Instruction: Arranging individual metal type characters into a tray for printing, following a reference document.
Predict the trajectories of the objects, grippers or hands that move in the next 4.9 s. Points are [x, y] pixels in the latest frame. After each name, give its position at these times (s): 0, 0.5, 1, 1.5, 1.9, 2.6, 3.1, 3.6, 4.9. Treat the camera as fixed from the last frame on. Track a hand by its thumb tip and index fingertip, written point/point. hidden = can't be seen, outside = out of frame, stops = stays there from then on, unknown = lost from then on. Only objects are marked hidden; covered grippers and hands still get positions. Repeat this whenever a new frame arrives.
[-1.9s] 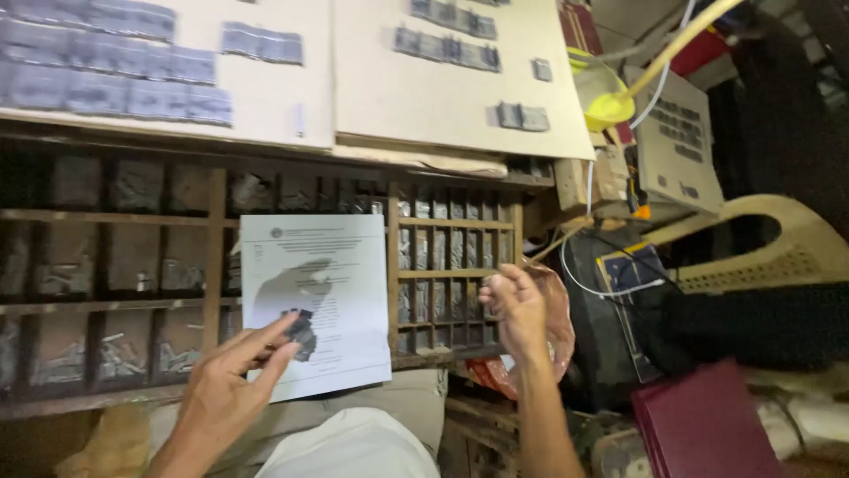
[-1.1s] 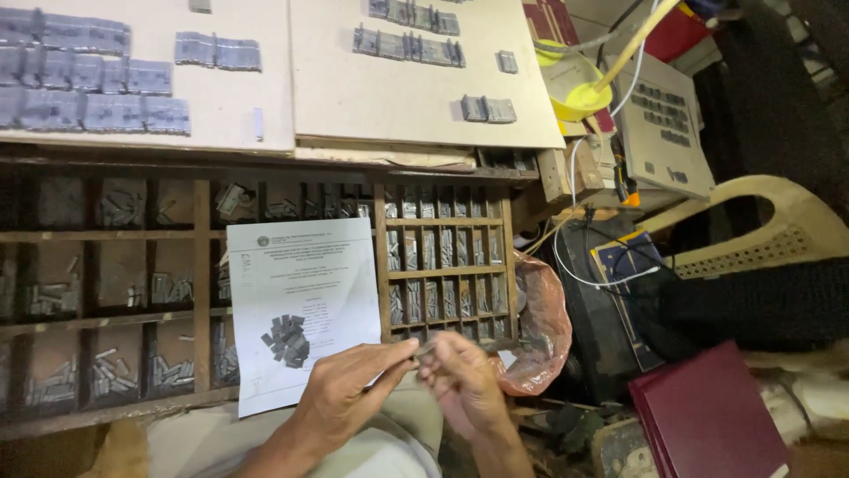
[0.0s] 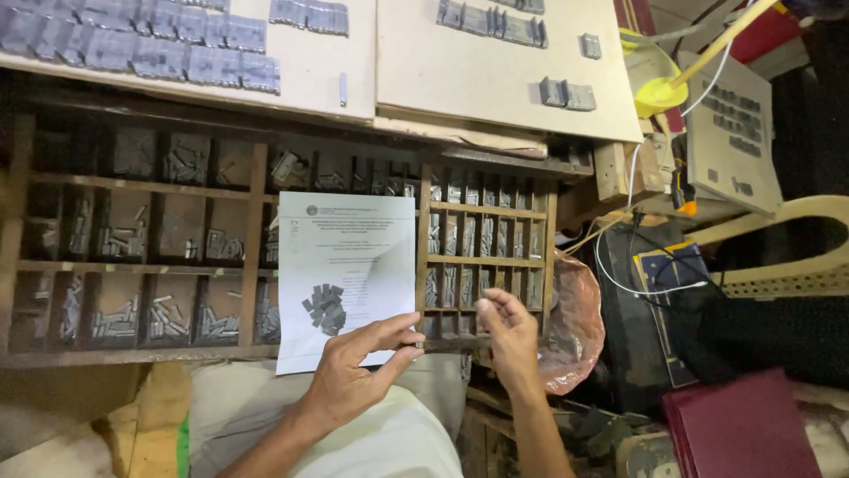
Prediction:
row of metal type: [415, 344] [422, 354] [427, 351] hidden hidden [419, 350] [427, 354] hidden [396, 332]
left hand: [417, 354]/[416, 315] [419, 360]/[429, 346] [431, 364]/[430, 333] [423, 371]/[443, 347] [424, 353]/[429, 344] [424, 360]/[423, 334] [430, 365]/[431, 341] [424, 377]/[432, 356] [399, 340]/[393, 301]
right hand: [480, 305]/[479, 294] [477, 349]/[474, 332] [483, 354]/[474, 348] [447, 352]/[430, 351] [507, 298]/[500, 287] [479, 343]/[476, 330] [462, 354]/[459, 342] [445, 361]/[437, 362] [503, 208]/[494, 188]

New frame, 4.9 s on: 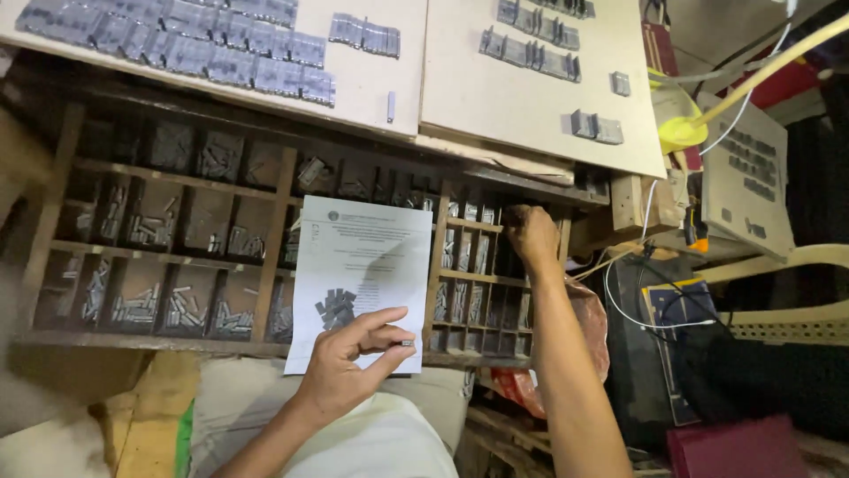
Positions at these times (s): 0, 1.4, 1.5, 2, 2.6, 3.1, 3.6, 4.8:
row of metal type: [406, 344] [429, 362] [433, 367] [440, 370] [437, 370] [434, 373] [427, 380] [405, 378]
metal type piece: hidden [474, 355] [475, 361] [464, 374] hidden hidden hidden hidden
left hand: [408, 352]/[406, 313] [433, 371]/[440, 356] [434, 372]/[443, 359] [443, 383]/[446, 347] [438, 379]/[443, 340] [433, 382]/[442, 343] [426, 396]/[445, 357] [431, 381]/[439, 371]
right hand: [516, 230]/[508, 210] [484, 360]/[482, 351] [488, 365]/[483, 357] [482, 373]/[472, 369] [449, 366]/[428, 359] [442, 378]/[435, 349] [444, 381]/[433, 354] [503, 344]/[502, 340]

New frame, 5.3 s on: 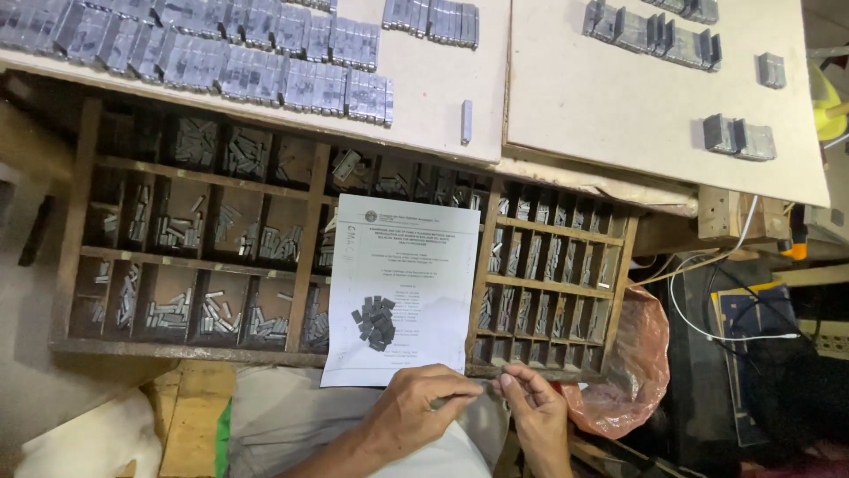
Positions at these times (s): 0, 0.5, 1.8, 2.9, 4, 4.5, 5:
row of metal type: [448, 400] [444, 398] hidden [457, 404] [483, 411] [472, 416] [435, 414]
metal type piece: hidden hidden hidden [524, 368] [494, 410] hidden hidden
left hand: [469, 399]/[483, 387] [475, 394]/[482, 376] [453, 393]/[458, 372] [476, 409]/[486, 395] [477, 413]/[494, 391] [481, 425]/[489, 399] [457, 412]/[476, 407]
right hand: [506, 380]/[503, 370] [519, 387]/[515, 379] [563, 230]/[562, 215] [536, 374]/[533, 360] [506, 411]/[488, 407] [502, 420]/[483, 413] [483, 329]/[486, 314]

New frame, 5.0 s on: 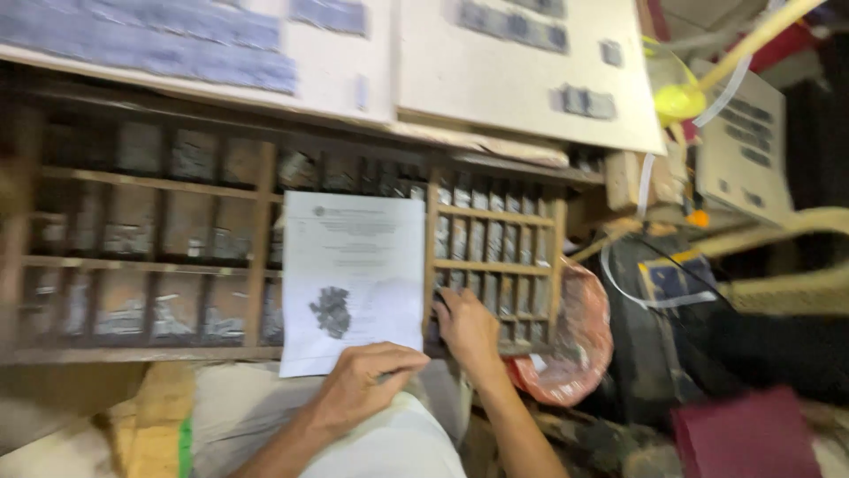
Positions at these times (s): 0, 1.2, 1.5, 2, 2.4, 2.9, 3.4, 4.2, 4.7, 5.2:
row of metal type: [390, 373] [386, 355] [415, 340] [426, 362] [422, 358] [420, 359] [416, 366] stops
metal type piece: hidden [451, 308] [445, 335] hidden hidden hidden hidden hidden hidden hidden
left hand: [411, 370]/[426, 362] [412, 351]/[420, 335] [424, 346]/[424, 322] [431, 368]/[434, 342] [426, 363]/[430, 336] [425, 364]/[427, 330] [425, 372]/[428, 333] [424, 369]/[429, 331] [426, 368]/[428, 332] [411, 383]/[429, 351]
right hand: [438, 306]/[440, 293] [460, 306]/[458, 306] [457, 334]/[454, 327] [436, 358]/[427, 350] [435, 356]/[427, 337] [438, 358]/[429, 337] [434, 366]/[433, 337] [446, 359]/[437, 339] [446, 361]/[437, 342] [427, 380]/[434, 342]

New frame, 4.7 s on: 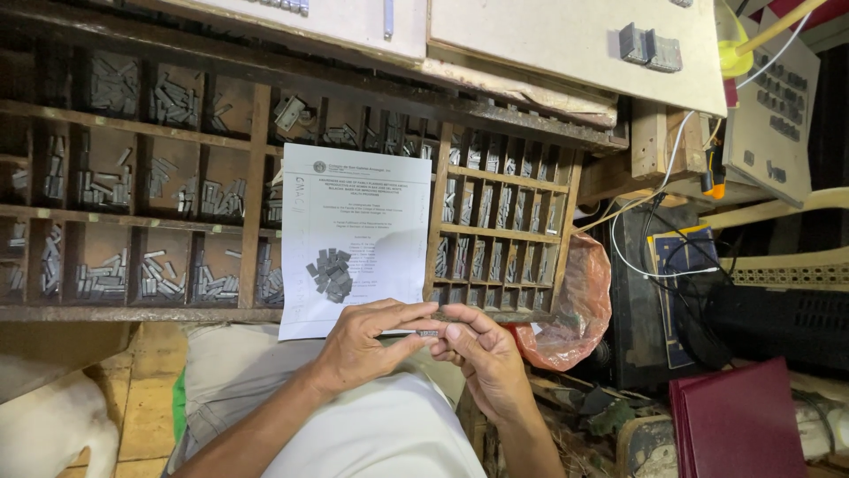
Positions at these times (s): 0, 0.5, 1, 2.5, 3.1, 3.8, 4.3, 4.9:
row of metal type: [424, 333] [423, 334] hidden [391, 336] [393, 338] hidden hidden [389, 305]
left hand: [431, 338]/[436, 302] [412, 350]/[432, 319] [386, 328]/[400, 300] [418, 334]/[431, 318] [424, 337]/[428, 315] [437, 370]/[448, 322] [402, 343]/[425, 308] [401, 317]/[397, 279]
right hand: [452, 331]/[442, 310] [430, 349]/[437, 309] [475, 289]/[470, 282] [485, 307]/[482, 296] [487, 319]/[481, 310] [450, 329]/[440, 334] [570, 196]/[559, 179] [568, 183]/[562, 178]

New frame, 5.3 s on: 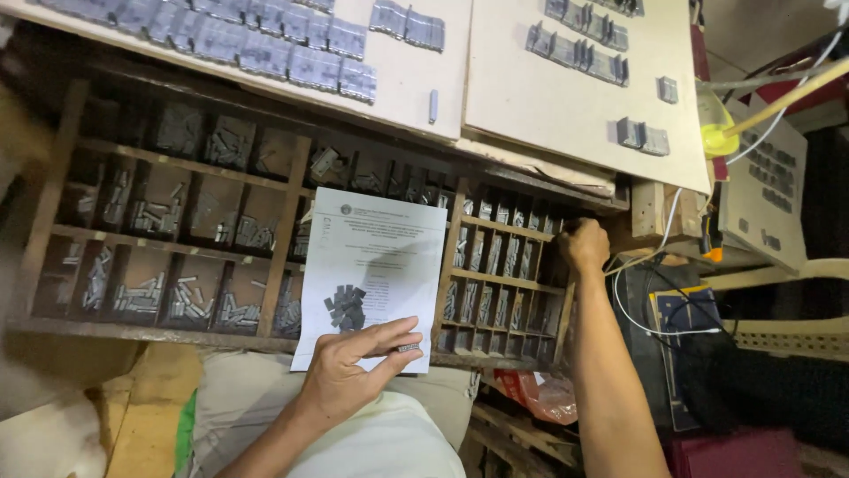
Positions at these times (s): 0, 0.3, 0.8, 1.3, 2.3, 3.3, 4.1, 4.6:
row of metal type: [407, 348] [416, 355] [396, 358] [409, 363] [433, 372] [392, 356] [446, 358] [438, 357]
metal type piece: hidden hidden hidden hidden hidden [480, 335] [455, 357] hidden
left hand: [417, 361]/[416, 322] [425, 367]/[424, 332] [423, 359]/[428, 343] [431, 357]/[441, 338] [442, 381]/[453, 354] [424, 361]/[425, 340] [443, 365]/[457, 337] [443, 370]/[446, 335]
right hand: [564, 237]/[568, 229] [569, 242]/[570, 232] [563, 237]/[570, 227] [521, 314]/[518, 304] [441, 370]/[434, 370] [487, 339]/[485, 337] [463, 363]/[456, 357] [466, 372]/[449, 358]

